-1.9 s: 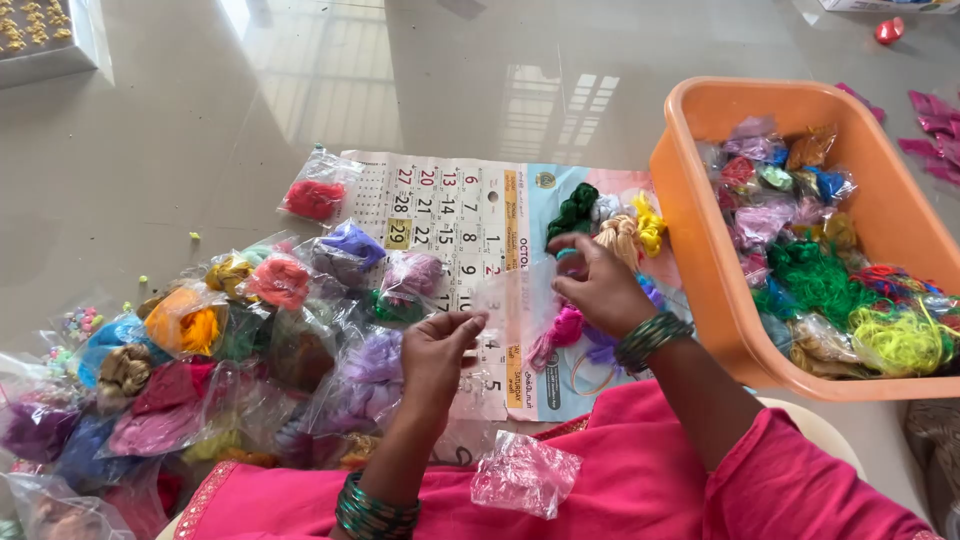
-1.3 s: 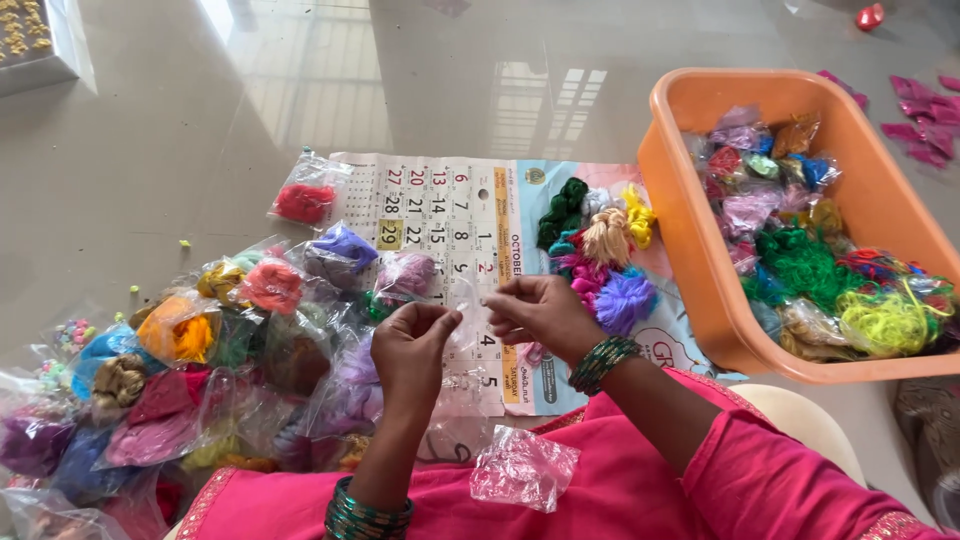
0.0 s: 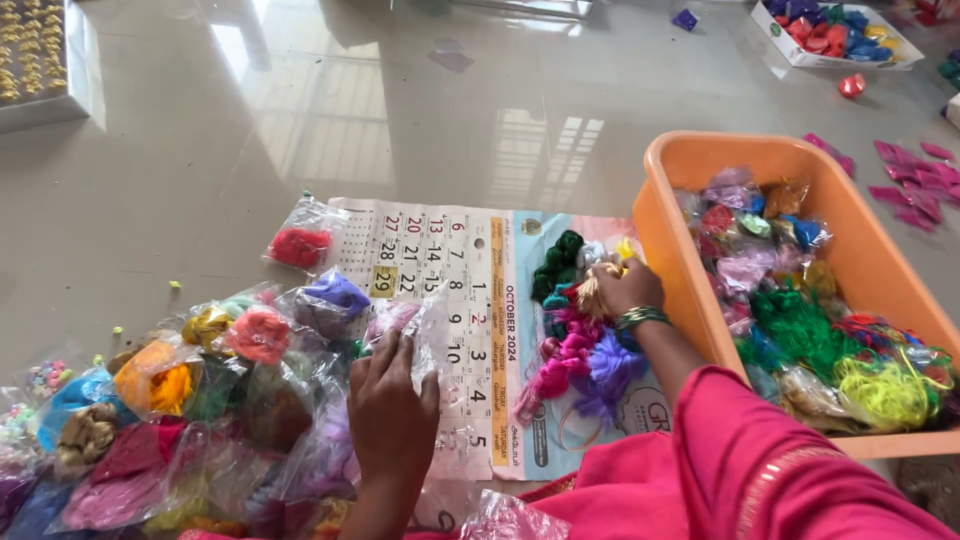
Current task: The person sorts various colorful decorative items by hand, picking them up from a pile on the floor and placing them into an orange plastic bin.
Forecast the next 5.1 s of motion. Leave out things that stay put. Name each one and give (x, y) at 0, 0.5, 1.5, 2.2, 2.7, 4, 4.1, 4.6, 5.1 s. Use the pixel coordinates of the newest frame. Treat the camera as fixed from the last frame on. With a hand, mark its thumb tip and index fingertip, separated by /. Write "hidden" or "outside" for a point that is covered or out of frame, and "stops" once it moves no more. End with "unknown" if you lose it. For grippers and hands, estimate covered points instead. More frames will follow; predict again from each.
cream thread bundle: (598, 285) (627, 256) (462, 378) (464, 372) (412, 373) (409, 364) stops
small clear plastic bag: (415, 327) (421, 336) (447, 353) (463, 364) (414, 375) (409, 362) stops
small clear plastic bag: (513, 521) (513, 521) (513, 521) (513, 521) (513, 521) (468, 387) (466, 387) (460, 380) (450, 382)
left hand: (432, 374)/(403, 334) (416, 379)/(422, 343) (452, 405)/(448, 360) (458, 407)/(473, 374) (394, 394)/(381, 353) (430, 371)/(447, 392) (436, 382)/(445, 394) (443, 389)/(433, 401) (432, 379)/(415, 372)
right hand: (594, 269)/(619, 268) (638, 243)/(611, 239) (451, 377)/(462, 359) (475, 401)/(487, 344) (636, 274)/(639, 274) (497, 363)/(493, 363) (492, 367)/(488, 365) (471, 371)/(465, 346) (472, 375)/(453, 355)

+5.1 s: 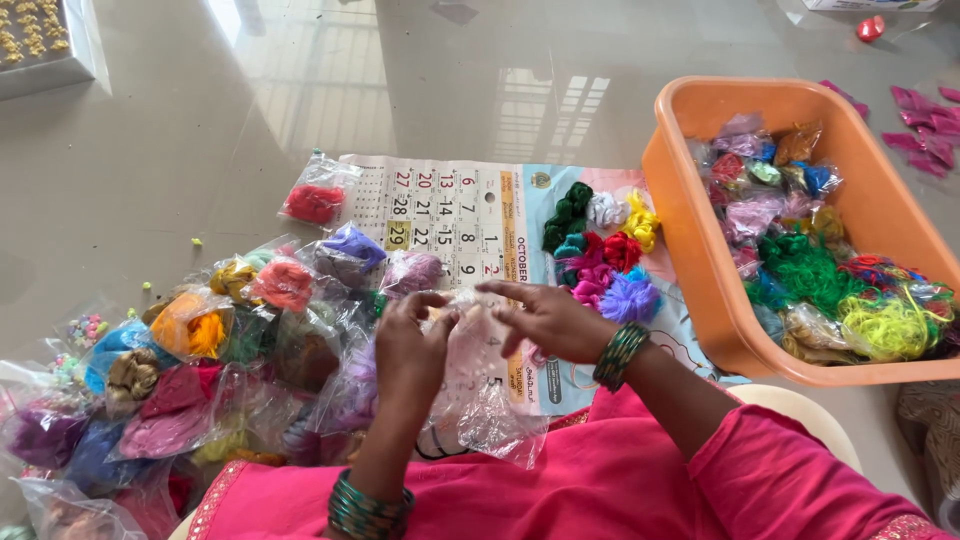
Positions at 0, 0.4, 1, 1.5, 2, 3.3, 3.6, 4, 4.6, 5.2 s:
violet thread bundle: (629, 301) (629, 301) (616, 354) (582, 347) (494, 328) (481, 321) (492, 316) (451, 310) (431, 378) (447, 386)
small clear plastic bag: (471, 327) (466, 312) (445, 307) (435, 306) (442, 314) (466, 317) (494, 319) (447, 311) (423, 373) (442, 388)
small clear plastic bag: (502, 429) (502, 429) (502, 429) (502, 429) (502, 429) (502, 429) (502, 429) (502, 429) (502, 429) (470, 419)
left hand: (458, 316)/(442, 311) (464, 314)/(450, 311) (422, 304)/(425, 276) (444, 311)/(430, 268) (480, 341)/(477, 306) (478, 348)/(466, 303) (512, 366)/(514, 306) (459, 321)/(447, 271) (380, 360)/(403, 317) (407, 303)/(417, 279)
right hand: (497, 310)/(477, 295) (476, 362)/(461, 273) (631, 327)/(620, 322) (584, 379)/(594, 360) (530, 290)/(497, 295) (489, 338)/(488, 309) (515, 314)/(520, 297) (528, 286)/(528, 256) (486, 447)/(494, 411) (497, 423)/(491, 405)

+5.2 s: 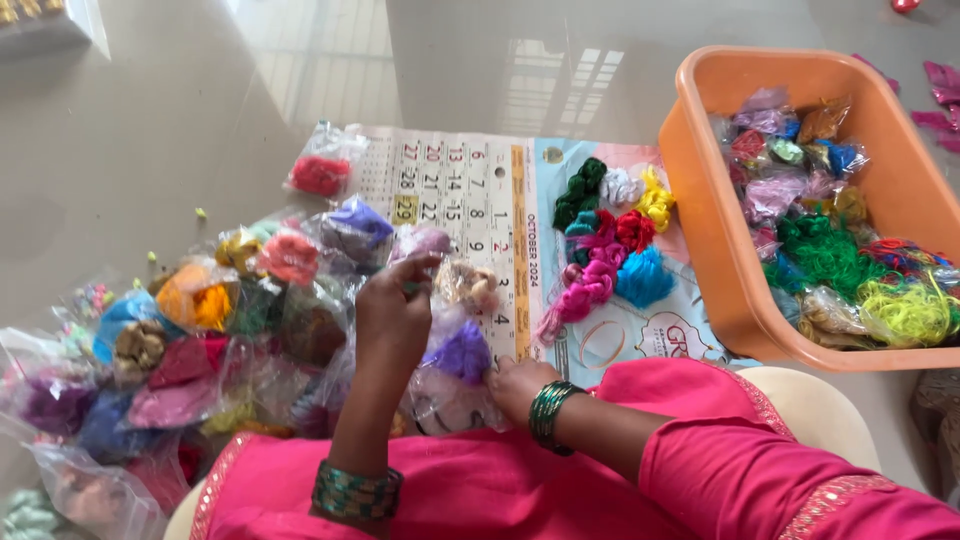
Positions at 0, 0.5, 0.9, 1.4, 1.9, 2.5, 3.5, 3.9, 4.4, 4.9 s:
sky blue thread bundle: (643, 278) (643, 278) (643, 278) (643, 278) (643, 278) (643, 278) (636, 283) (640, 277) (515, 329) (511, 299)
small clear plastic bag: (487, 397) (519, 296) (517, 277) (498, 304) (472, 263) (483, 261) (433, 254) (422, 261) (477, 272) (471, 266)
left hand: (424, 284)/(434, 260) (482, 303)/(494, 301) (495, 312)/(482, 322) (482, 305)/(478, 303) (515, 297)/(470, 285) (449, 294)/(458, 286) (436, 286)/(446, 269) (446, 288)/(435, 254) (484, 316)/(474, 263) (483, 326)/(477, 266)
right hand: (511, 405)/(505, 387) (536, 307)/(518, 309) (535, 250)/(511, 246) (516, 313)/(500, 299) (503, 294)/(490, 278) (488, 285)/(473, 268) (639, 270)/(648, 265) (627, 282)/(635, 259) (499, 322)/(478, 319) (497, 275)/(480, 282)

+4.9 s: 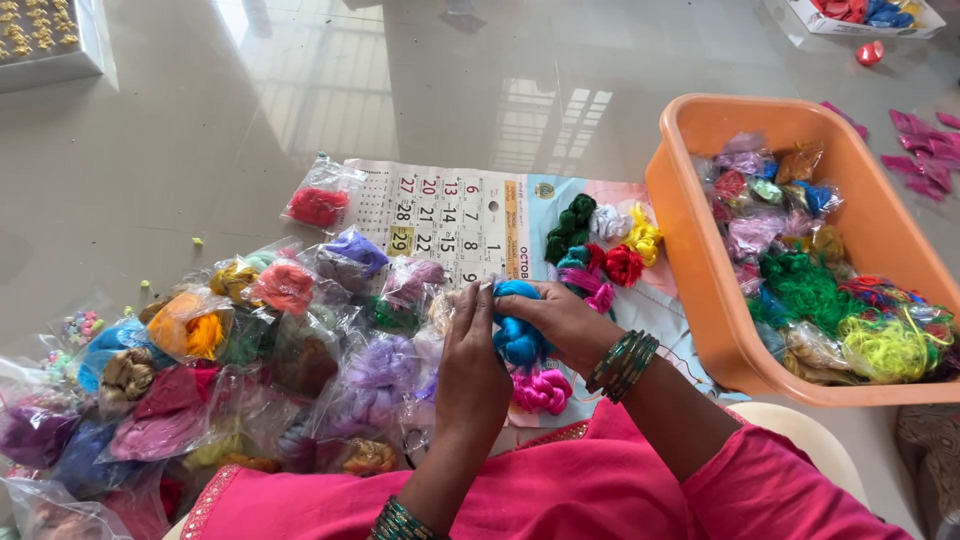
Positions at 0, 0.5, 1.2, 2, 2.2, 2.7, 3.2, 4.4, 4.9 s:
sky blue thread bundle: (518, 322) (505, 329) (479, 305) (441, 311) (442, 305) (428, 312) (458, 320) (450, 314) (473, 320)
small clear plastic bag: (487, 294) (496, 317) (479, 305) (442, 308) (440, 301) (425, 305) (452, 311) (448, 309) (468, 316)
left hand: (485, 346)/(480, 285) (487, 348)/(486, 279) (518, 357)/(532, 290) (410, 295)/(470, 288) (420, 291)/(458, 282) (451, 308)/(452, 282) (468, 317)/(480, 288) (463, 322)/(459, 316) (461, 316)/(480, 314)
right hand: (500, 296)/(483, 302) (498, 320)/(478, 303) (501, 306)/(483, 284) (459, 369)/(435, 336) (457, 369)/(435, 335) (466, 374)/(448, 339) (494, 315)/(483, 305) (466, 347)/(474, 331) (491, 326)/(496, 309)

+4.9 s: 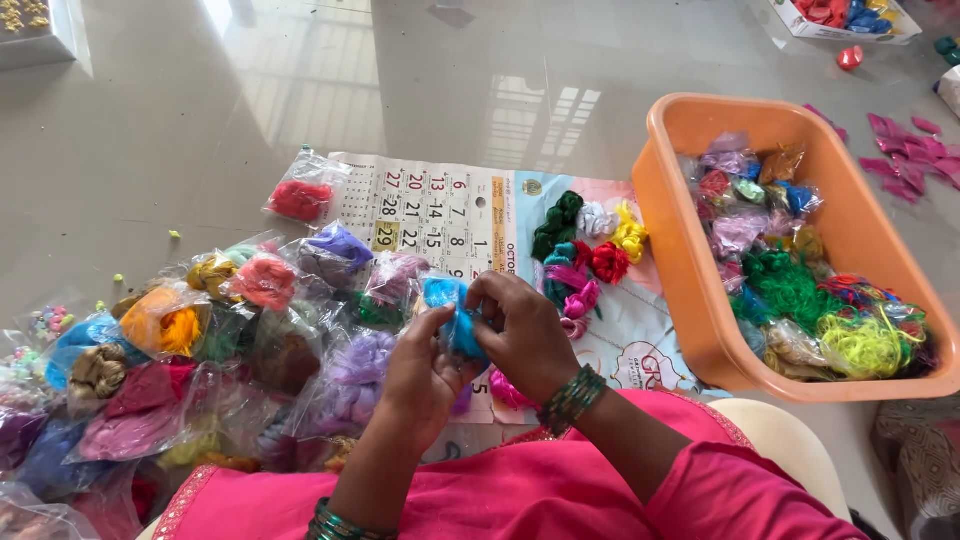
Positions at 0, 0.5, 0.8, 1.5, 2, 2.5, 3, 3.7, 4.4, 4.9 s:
sky blue thread bundle: (454, 315) (461, 326) (469, 334) (476, 250) (463, 279) stops
small clear plastic bag: (450, 310) (458, 324) (468, 334) (476, 250) (463, 279) stops
pale gold thread bundle: (795, 347) (795, 347) (795, 347) (795, 347) (795, 347) (795, 347) (802, 338) (525, 396) (509, 377) (544, 337)
small clear plastic bag: (795, 342) (795, 342) (795, 342) (795, 342) (795, 342) (795, 342) (804, 334) (548, 400) (523, 380) (491, 360)
red thread bundle: (606, 262) (606, 262) (606, 262) (606, 262) (606, 262) (609, 278) (611, 287) stops
left hand: (443, 311)/(463, 309) (440, 319)/(469, 317) (444, 312)/(472, 327) (407, 295)/(418, 284) (426, 305)/(440, 295) (438, 316)/(450, 304) (446, 308)/(458, 297) (501, 352)/(523, 358) (495, 349)/(509, 334) (454, 337)/(471, 334)
right hand: (473, 321)/(478, 304) (464, 323)/(460, 313) (453, 356)/(457, 327) (467, 276)/(470, 267) (588, 238)/(589, 222) (596, 294)/(605, 283) (822, 337)/(814, 332) (604, 354)/(606, 336) (522, 405)/(526, 374) (591, 327)/(587, 331)

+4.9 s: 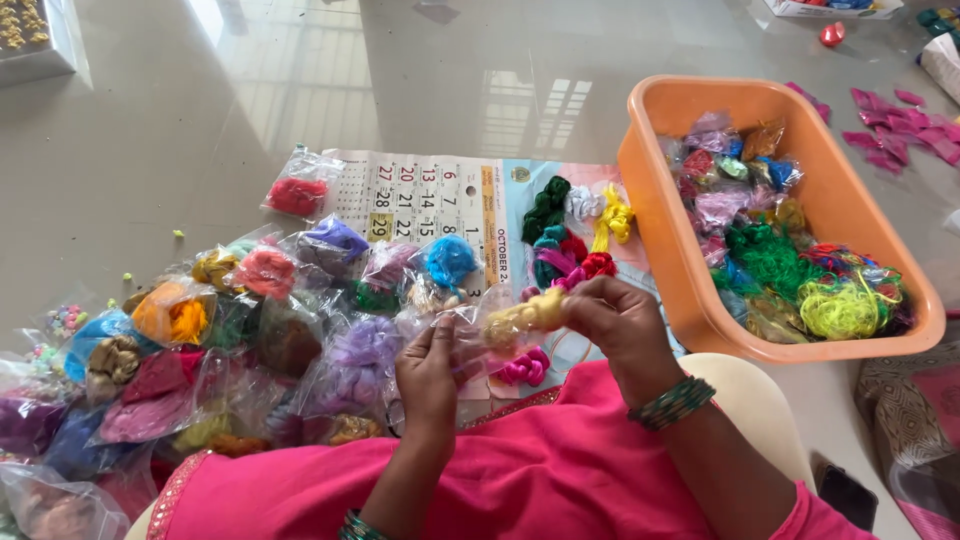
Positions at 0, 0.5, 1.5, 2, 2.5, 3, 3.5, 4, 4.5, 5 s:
pale gold thread bundle: (528, 315) (640, 351) (640, 351) (640, 351) (640, 351) (640, 351) (640, 351) hidden hidden hidden
small clear plastic bag: (477, 336) (431, 340) (438, 327) (425, 327) (434, 332) (435, 337) (439, 336) (432, 333) stops
red thread bundle: (594, 266) (594, 266) (594, 266) (594, 266) (594, 266) (600, 282) (593, 258) (467, 316) (433, 335) (447, 338)
magenta thread bundle: (521, 366) (521, 366) (521, 366) (556, 359) (538, 373) stops
dusty pink thread bundle: (539, 300) (539, 300) (511, 317) (502, 327) (502, 327) (502, 327) (502, 327) hidden hidden hidden
magenta thread bundle: (561, 268) (561, 268) (561, 268) (561, 268) (568, 287) (570, 333) (570, 333) hidden hidden hidden
left hand: (444, 319)/(461, 317) (395, 333)/(405, 331) (393, 330)/(402, 317) (380, 331)/(388, 317) (386, 333)/(395, 320) (395, 337)/(403, 322) (396, 336)/(401, 323) (405, 327)/(412, 314) stops
right hand: (572, 303)/(569, 307) (671, 301)/(686, 301) (555, 318)/(557, 319) (575, 345)/(566, 319) (573, 308)/(587, 295) (611, 279)/(611, 259) (591, 246)/(599, 246) (534, 287)/(504, 310) (486, 313)/(470, 322) (493, 328)/(479, 328)

